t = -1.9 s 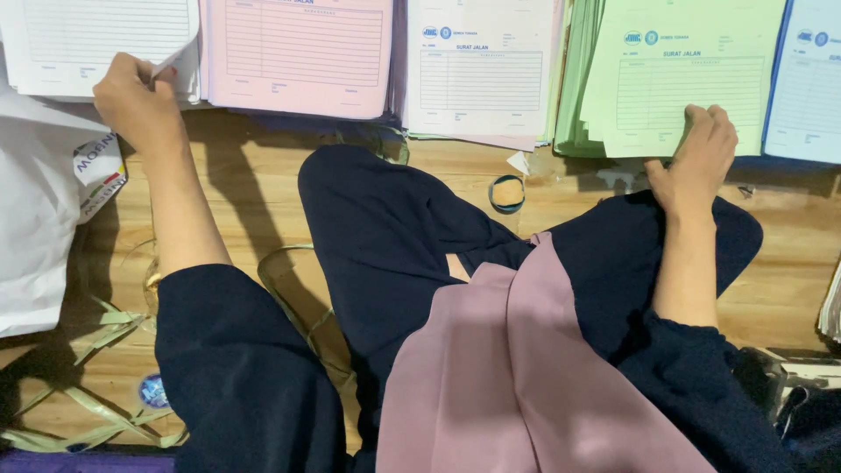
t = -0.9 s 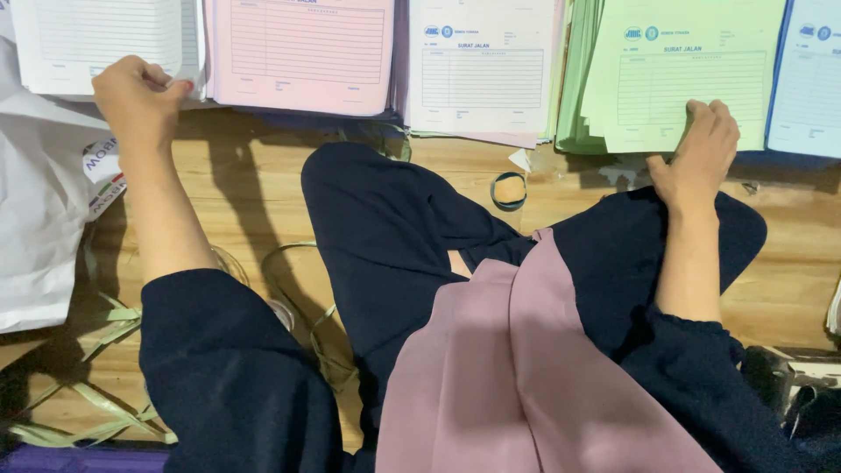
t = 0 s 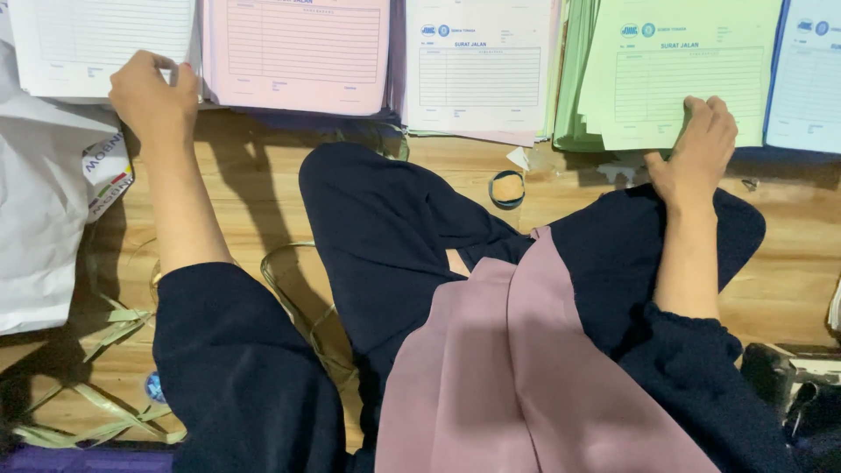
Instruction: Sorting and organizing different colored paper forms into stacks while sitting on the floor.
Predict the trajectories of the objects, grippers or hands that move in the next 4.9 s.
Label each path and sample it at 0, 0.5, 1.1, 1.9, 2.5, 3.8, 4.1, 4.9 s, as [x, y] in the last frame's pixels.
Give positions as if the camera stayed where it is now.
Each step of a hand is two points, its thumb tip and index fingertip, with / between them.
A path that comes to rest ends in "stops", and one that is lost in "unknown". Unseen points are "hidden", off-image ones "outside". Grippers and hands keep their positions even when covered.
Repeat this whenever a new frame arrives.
green paper form: [681, 71] [681, 71] [681, 71] [674, 73] [746, 76] [740, 74] [668, 86] [681, 69]
left hand: [183, 65]/[168, 66] [332, 102]/[330, 89] [323, 97]/[318, 93] [332, 108]/[318, 85] [316, 87]/[307, 82] [583, 122]/[576, 129] [580, 114]/[565, 132] [114, 90]/[30, 0]
right hand: [653, 150]/[694, 102] [654, 152]/[694, 103] [652, 150]/[693, 101] [684, 144]/[683, 109] [741, 114]/[731, 122] [728, 115]/[742, 85] [649, 136]/[653, 111] [648, 136]/[647, 114]

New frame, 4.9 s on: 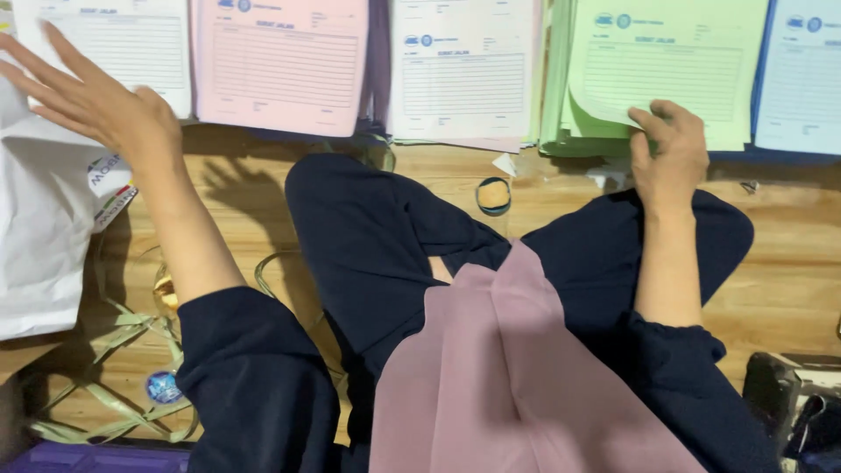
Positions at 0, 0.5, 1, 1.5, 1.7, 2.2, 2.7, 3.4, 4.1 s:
left hand: [124, 107]/[46, 28] [293, 84]/[242, 20] [319, 113]/[311, 79] [319, 130]/[311, 77] [319, 131]/[311, 77] [319, 133]/[310, 75] [322, 133]/[310, 77] [330, 136]/[311, 78] [344, 141]/[317, 83]

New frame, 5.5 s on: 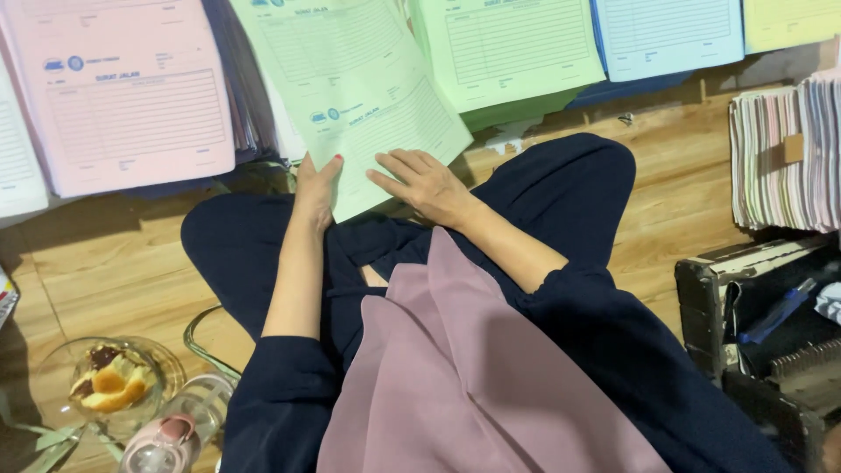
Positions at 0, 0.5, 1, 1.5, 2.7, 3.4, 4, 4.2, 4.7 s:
green paper form: [357, 95] [349, 90] [358, 92] [361, 91] [415, 51] [510, 52] [519, 60] [519, 60] [506, 52]
left hand: [338, 157]/[324, 143] [334, 154]/[329, 139] [340, 159]/[337, 140] [340, 159]/[338, 141] [424, 104]/[438, 64] [467, 65]/[485, 19] [449, 51]/[451, 1] [456, 48]/outside [427, 75]/[380, 6]
right hand: [384, 186]/[366, 170] [398, 186]/[387, 147] [627, 28]/[713, 6] [662, 57]/[668, 63] [652, 58]/[663, 62] [655, 59]/[673, 60] [656, 53]/[681, 53] [637, 45]/[682, 31] [610, 59]/[667, 15]

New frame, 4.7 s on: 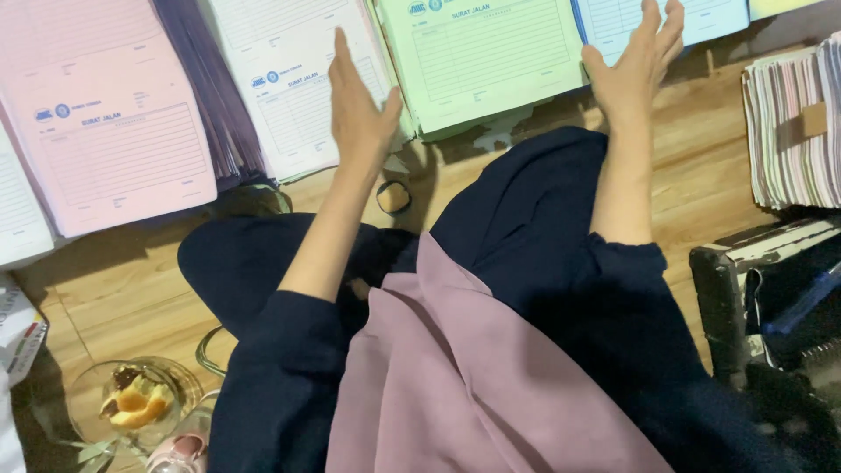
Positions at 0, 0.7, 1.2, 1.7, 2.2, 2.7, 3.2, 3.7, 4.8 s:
blue paper form: [670, 24] [670, 24] [633, 7] [636, 11] [492, 33] [464, 61] stops
left hand: [395, 92]/[336, 33] [317, 185]/[278, 141] [314, 182]/[282, 145] [315, 181]/[285, 146] [316, 182]/[286, 147] stops
right hand: [591, 51]/outside [631, 78]/[635, 47] [669, 25]/[681, 15] outside [541, 28]/[525, 22] [476, 85]/[465, 82] [480, 91]/[469, 89] [482, 97]/[470, 94] [485, 97]/[471, 96]

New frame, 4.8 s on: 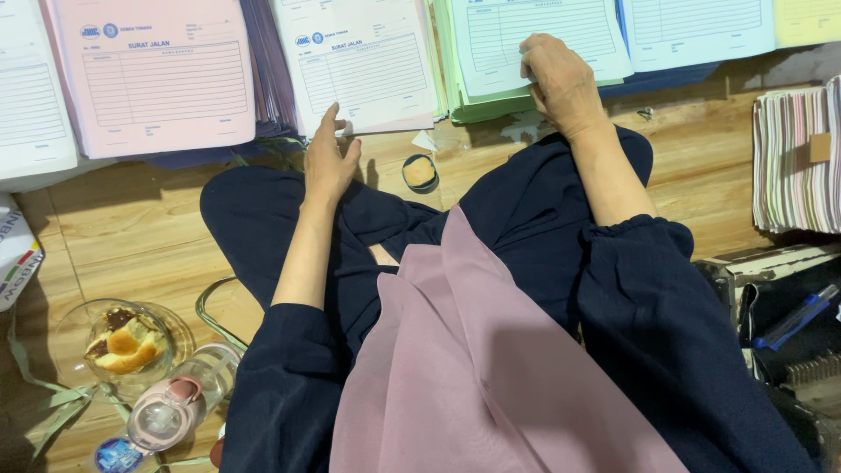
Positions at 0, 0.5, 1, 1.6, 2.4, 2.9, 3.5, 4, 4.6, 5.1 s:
blue paper form: [536, 39] [539, 36] [537, 34] [536, 31] [575, 31] [564, 27] [560, 22] outside outside [701, 4]
left hand: [355, 147]/[333, 106] [355, 147]/[333, 106] [355, 147]/[333, 106] [354, 148]/[333, 106] [354, 148]/[335, 109] [365, 119]/[378, 110] [438, 82]/[442, 72] [381, 141]/[388, 134] [382, 141]/[388, 132] [365, 140]/[369, 114]
right hand: [540, 76]/[532, 71] [542, 72]/[535, 64] [545, 70]/[537, 59] [550, 68]/[542, 43] [593, 26]/[585, 7] [565, 55]/[547, 12] [520, 68]/[507, 44] [544, 23]/[532, 9] [682, 12]/outside [675, 50]/[668, 9]

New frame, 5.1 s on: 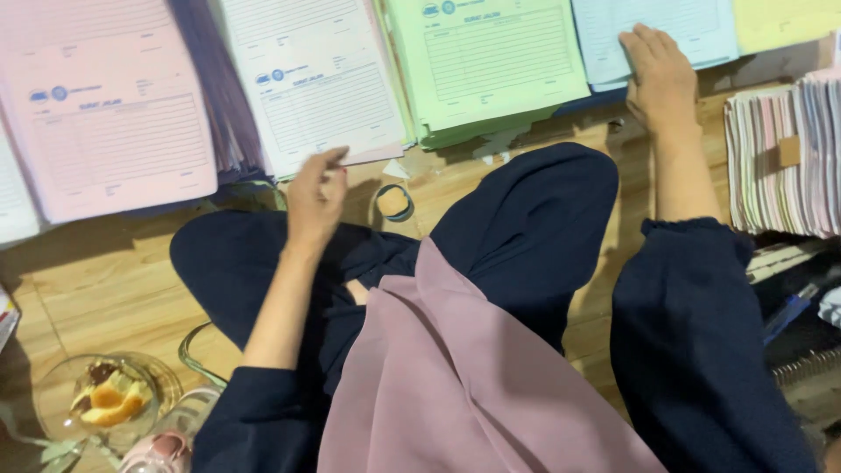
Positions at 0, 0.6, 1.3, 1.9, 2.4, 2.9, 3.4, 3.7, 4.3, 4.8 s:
blue paper form: [654, 34] [580, 47] stops
white paper form: [313, 79] [313, 79] [313, 79] [313, 79] [321, 100] [301, 82] [306, 75] outside outside outside
pink paper form: [378, 154] [378, 154] [378, 154] [378, 154] [378, 154] [378, 154] [378, 154] [378, 154] [378, 154] [327, 98]
left hand: [342, 175]/[344, 150] [143, 176]/[141, 169] [261, 187]/[249, 158] [272, 170]/[271, 152] [274, 171]/[275, 152] [278, 170]/[270, 149] [287, 88]/[267, 54] outside outside [90, 178]/[74, 167]
right hand: [637, 71]/[626, 34] [456, 132]/[433, 71] [311, 176]/[306, 132] [325, 167]/[321, 148] [338, 148]/[329, 137] [361, 127]/[343, 112] [377, 160]/[377, 121] [368, 171]/[359, 140] [359, 185]/[344, 142] [376, 147]/[357, 137]

